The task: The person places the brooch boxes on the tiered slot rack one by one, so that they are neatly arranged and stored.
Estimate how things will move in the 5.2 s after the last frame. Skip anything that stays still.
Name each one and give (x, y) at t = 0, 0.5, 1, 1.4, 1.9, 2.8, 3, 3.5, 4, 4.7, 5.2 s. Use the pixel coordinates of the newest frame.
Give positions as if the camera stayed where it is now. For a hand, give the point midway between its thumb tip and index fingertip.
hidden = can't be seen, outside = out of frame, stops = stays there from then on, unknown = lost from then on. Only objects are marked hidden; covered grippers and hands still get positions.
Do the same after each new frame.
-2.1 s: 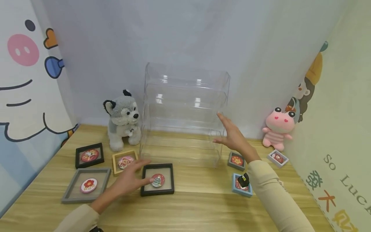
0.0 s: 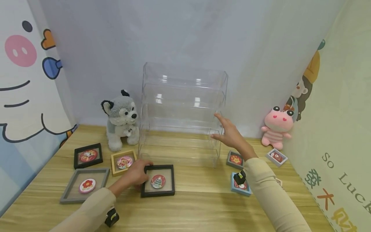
large black brooch box with Christmas tree badge: (158, 181) (156, 183) (157, 178) (160, 161) (171, 125) (191, 88) (194, 85) (201, 86) (204, 89) (208, 94) (208, 95)
left hand: (150, 168) (148, 169) (149, 164) (152, 146) (163, 112) (182, 80) (185, 77) (194, 78) (197, 81) (200, 87) (200, 87)

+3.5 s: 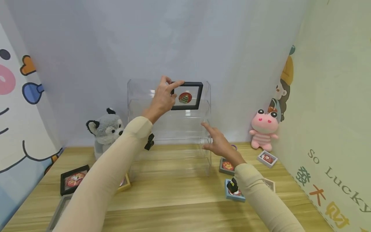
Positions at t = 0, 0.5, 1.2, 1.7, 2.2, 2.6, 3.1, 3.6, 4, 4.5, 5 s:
large black brooch box with Christmas tree badge: (186, 96) (189, 98) (193, 103) stops
left hand: (179, 89) (182, 92) (185, 97) (186, 97) (185, 96) (179, 94) (174, 94) (156, 111) (130, 136) (106, 156) (86, 177)

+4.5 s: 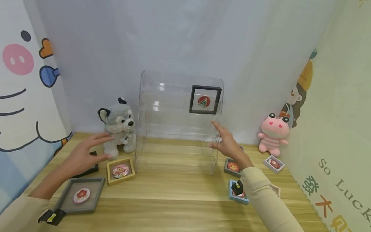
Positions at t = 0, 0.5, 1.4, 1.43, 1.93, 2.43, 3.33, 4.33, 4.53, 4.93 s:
large gray brooch box with red flower badge: (81, 196) (81, 196) (81, 196) (81, 196) (80, 196) (80, 197) hidden (125, 137) (134, 129) (147, 109)
left hand: (115, 146) (95, 164) (81, 181) (81, 181) (79, 180) (76, 180) unknown

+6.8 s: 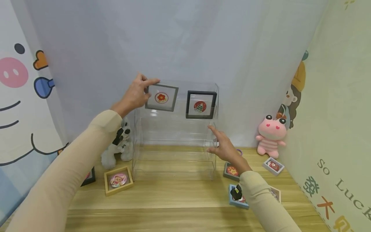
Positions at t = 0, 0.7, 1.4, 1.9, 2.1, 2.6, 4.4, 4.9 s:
left hand: (154, 88) (154, 94) (153, 95) (144, 90) (133, 98) (121, 144) (113, 173) (114, 171)

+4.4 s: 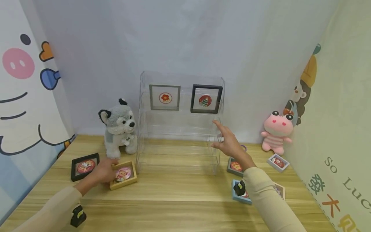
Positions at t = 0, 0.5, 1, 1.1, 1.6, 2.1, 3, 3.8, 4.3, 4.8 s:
yellow brooch box with pink badge: (123, 175) (122, 172) (124, 163) (125, 162) (140, 142) (153, 120) (166, 112) (166, 119) stops
left hand: (117, 166) (118, 164) (119, 156) (122, 153) (137, 135) (148, 114) (162, 105) (162, 112) (160, 113) (157, 110)

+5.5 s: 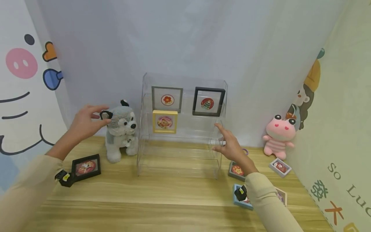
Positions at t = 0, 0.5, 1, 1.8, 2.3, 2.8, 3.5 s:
small black brooch box with red-orange badge: (86, 168) (86, 168) (86, 168) hidden hidden hidden (94, 150)
left hand: (112, 113) (82, 132) (78, 155) unknown

